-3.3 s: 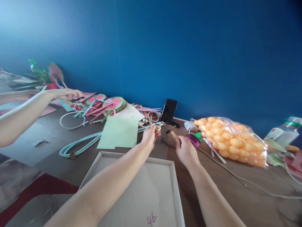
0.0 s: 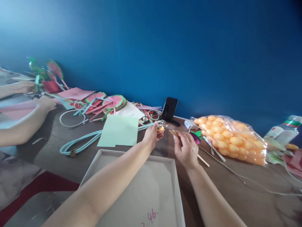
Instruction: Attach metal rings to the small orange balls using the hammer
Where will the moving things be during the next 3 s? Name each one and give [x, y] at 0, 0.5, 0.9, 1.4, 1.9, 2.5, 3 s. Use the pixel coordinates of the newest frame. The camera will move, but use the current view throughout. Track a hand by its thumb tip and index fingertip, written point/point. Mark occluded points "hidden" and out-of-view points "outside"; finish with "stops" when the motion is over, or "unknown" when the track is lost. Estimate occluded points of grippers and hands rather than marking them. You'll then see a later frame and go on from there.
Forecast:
wooden-handled hammer: [189, 148] [189, 148] [188, 148] [190, 150] [193, 154] [188, 157] [188, 157]
right hand: [176, 138]/[175, 131] [175, 138]/[174, 132] [175, 138]/[174, 132] [177, 137]/[176, 134] [175, 141]/[174, 139] [172, 143]/[171, 140] [171, 143]/[170, 140]

